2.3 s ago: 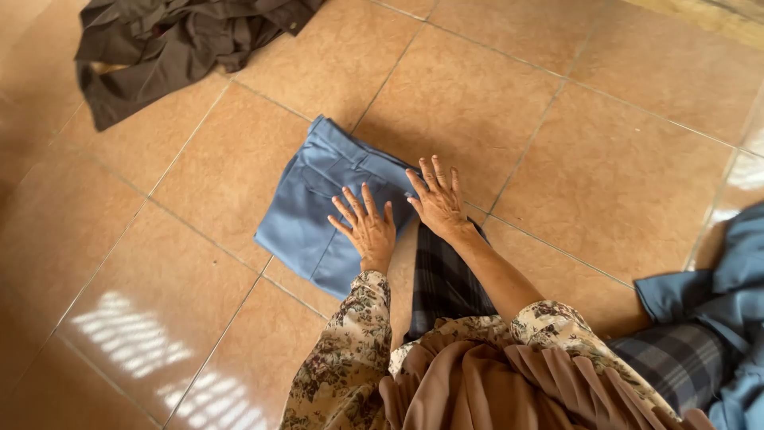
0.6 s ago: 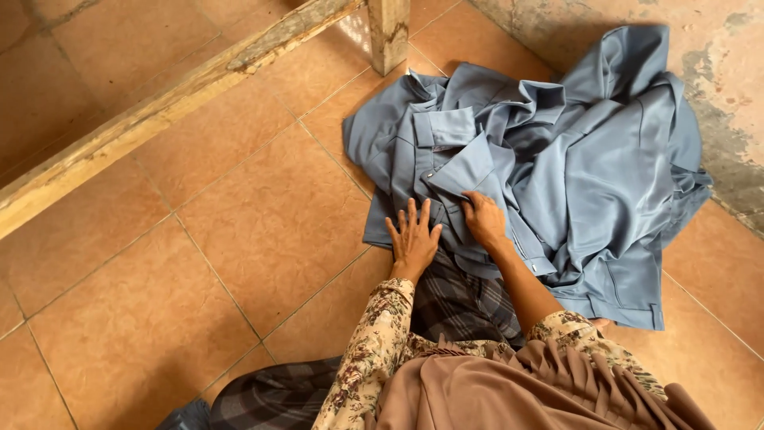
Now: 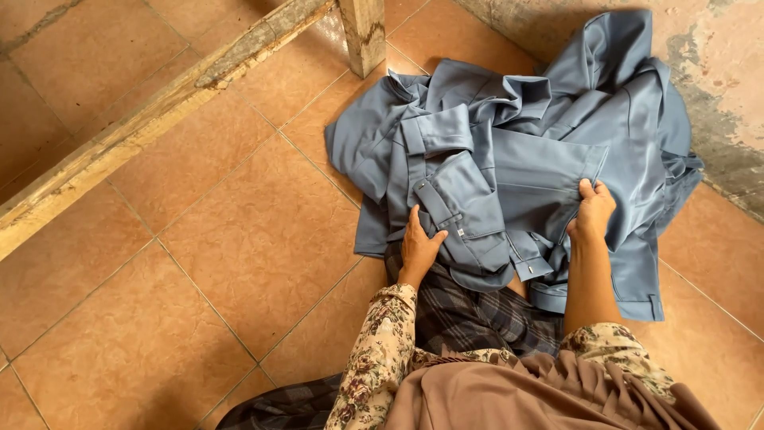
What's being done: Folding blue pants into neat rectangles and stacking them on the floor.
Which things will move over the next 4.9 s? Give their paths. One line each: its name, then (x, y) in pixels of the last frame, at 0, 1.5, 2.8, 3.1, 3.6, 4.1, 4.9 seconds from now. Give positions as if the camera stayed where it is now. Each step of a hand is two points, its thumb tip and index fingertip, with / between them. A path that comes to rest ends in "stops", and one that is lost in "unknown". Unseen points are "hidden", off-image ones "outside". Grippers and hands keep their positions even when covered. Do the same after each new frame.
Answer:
blue pants: (472, 209) (401, 222) (248, 292) (246, 300) (195, 287) (242, 301) (220, 312)
left hand: (445, 233)/(416, 206) (391, 264)/(387, 260) (108, 357)/(104, 317) (124, 361)/(126, 339) (96, 406)/(94, 398) (260, 316)/(298, 309) (165, 357)/(189, 333)
right hand: (589, 179)/(588, 177) (373, 171)/(372, 162) (330, 234)/(330, 216) (324, 219)/(329, 209) (291, 265)/(279, 267) (292, 318)/(285, 319) (348, 263)/(343, 269)

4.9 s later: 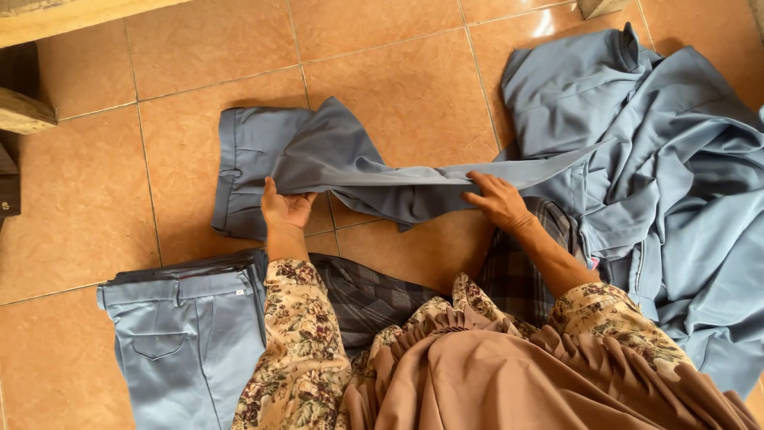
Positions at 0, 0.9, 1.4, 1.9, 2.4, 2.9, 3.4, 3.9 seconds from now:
blue pants: (352, 167) (315, 185) (311, 188) (327, 180) (331, 185) stops
left hand: (262, 176)/(287, 168) (214, 206)/(236, 196) (186, 208)/(212, 193) (141, 247)/(163, 229) (326, 219)/(331, 210) (347, 228)/(350, 228) (347, 227)/(349, 227) (360, 234)/(355, 226)
right hand: (476, 191)/(463, 194) (446, 198)/(445, 190) (513, 164)/(508, 161) (490, 195)/(474, 196) (501, 182)/(496, 175) (478, 186)/(496, 186) (489, 176)/(499, 176) (496, 176)/(506, 178)

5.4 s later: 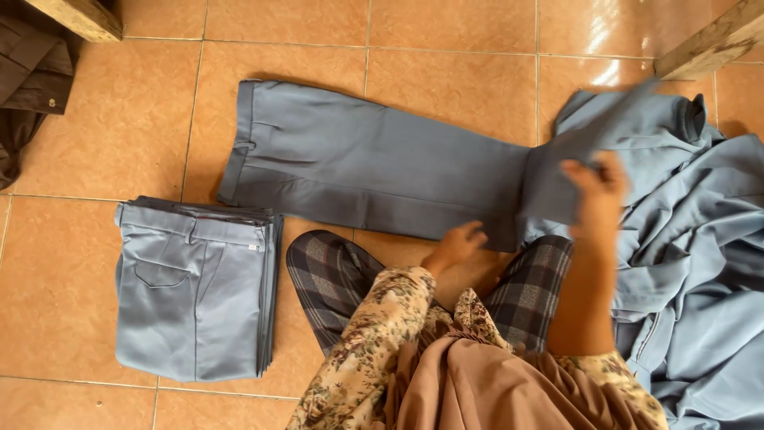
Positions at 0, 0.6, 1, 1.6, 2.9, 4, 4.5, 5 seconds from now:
blue pants: (400, 173) (381, 168) (381, 160) (431, 180) (428, 170) (417, 174) (419, 176) (413, 163)
left hand: (483, 237)/(479, 223) (378, 210)/(367, 197) (388, 231)/(382, 201) (479, 270)/(461, 265) (381, 200)/(372, 181) (377, 204)/(366, 184) (376, 203)/(367, 183) (374, 192)/(364, 172)
right hand: (569, 171)/(586, 163) (505, 214)/(521, 201) (516, 212)/(523, 206) (445, 190)/(458, 158) (409, 202)/(410, 181) (447, 145)/(461, 129) (492, 133)/(497, 127) (447, 202)/(464, 180)

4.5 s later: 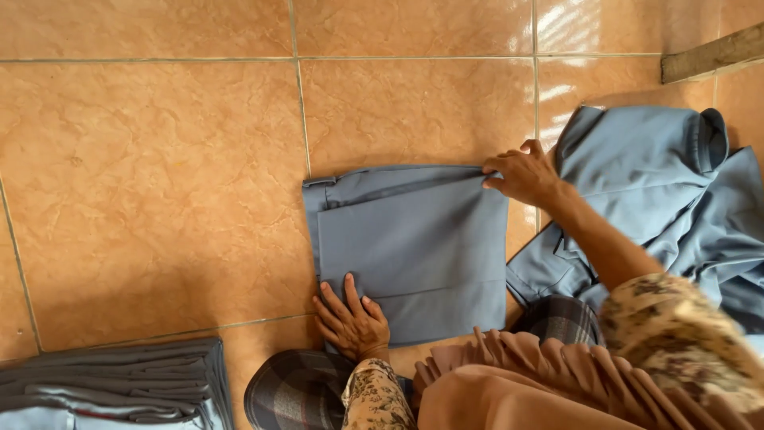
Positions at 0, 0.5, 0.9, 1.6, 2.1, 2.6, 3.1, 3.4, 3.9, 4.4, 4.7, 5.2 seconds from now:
blue pants: (409, 253) (401, 241) (408, 236) (384, 271) (389, 234) (394, 241) (407, 290) (403, 334) outside outside outside outside
left hand: (363, 298)/(346, 275) (361, 294)/(344, 273) (356, 285)/(335, 269) (372, 320)/(341, 303) (404, 308)/(405, 325) (403, 323)/(374, 311) (413, 375)/(373, 345) outside/(337, 410) outside outside outside outside
right hand: (487, 186)/(490, 174) (447, 276)/(463, 248) (466, 268)/(487, 244) (442, 327)/(418, 282) (428, 288)/(416, 284) (441, 262)/(432, 262) (472, 237)/(485, 232) (468, 232)/(474, 205) (129, 424)/(196, 323) (213, 405)/(224, 357) (220, 401)/(190, 385) (224, 412)/(191, 398)

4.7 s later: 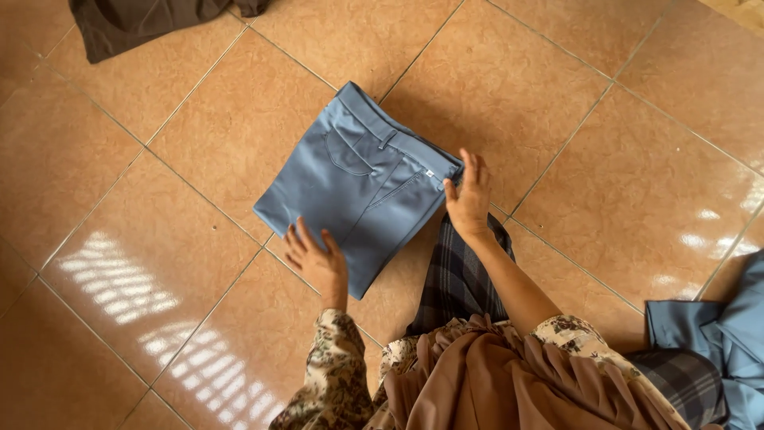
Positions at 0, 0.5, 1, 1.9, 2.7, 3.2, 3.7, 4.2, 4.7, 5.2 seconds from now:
left hand: (326, 231)/(298, 216) (427, 189)/(410, 164) (533, 188)/(535, 158) (757, 401)/outside outside outside outside outside outside outside
right hand: (445, 180)/(463, 146) (444, 187)/(448, 158) (543, 195)/(565, 172) (759, 396)/outside outside outside outside outside outside outside

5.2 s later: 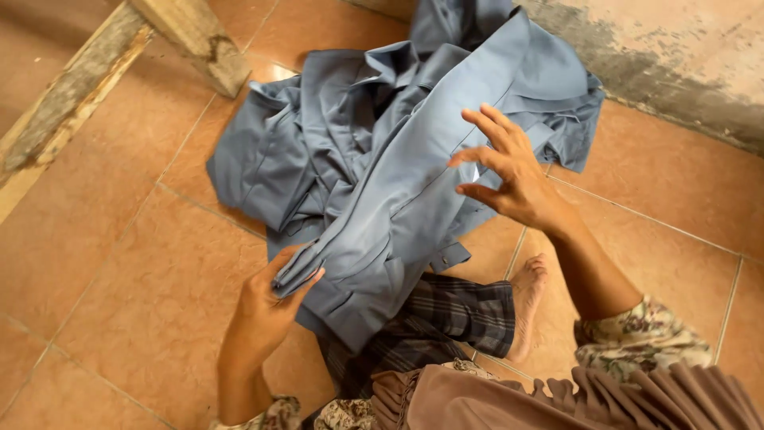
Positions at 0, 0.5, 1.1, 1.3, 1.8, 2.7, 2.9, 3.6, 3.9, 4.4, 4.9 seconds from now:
blue pants: (400, 209) (307, 262) (219, 263) (260, 296) (194, 375) outside outside outside (174, 419) (153, 429) (181, 420)
left hand: (320, 279)/(316, 255) (150, 343)/(138, 301) (112, 419)/(119, 383) outside/(200, 429) outside outside outside outside outside outside outside
right hand: (456, 195)/(453, 165) (416, 177)/(414, 160) (315, 214)/(303, 212) (323, 249)/(316, 253) (246, 369)/(249, 370) (250, 265)/(238, 263) (227, 292)/(217, 302) (289, 299)/(280, 278) (289, 289)/(289, 257) (272, 283)/(276, 275) (293, 291)/(299, 271)

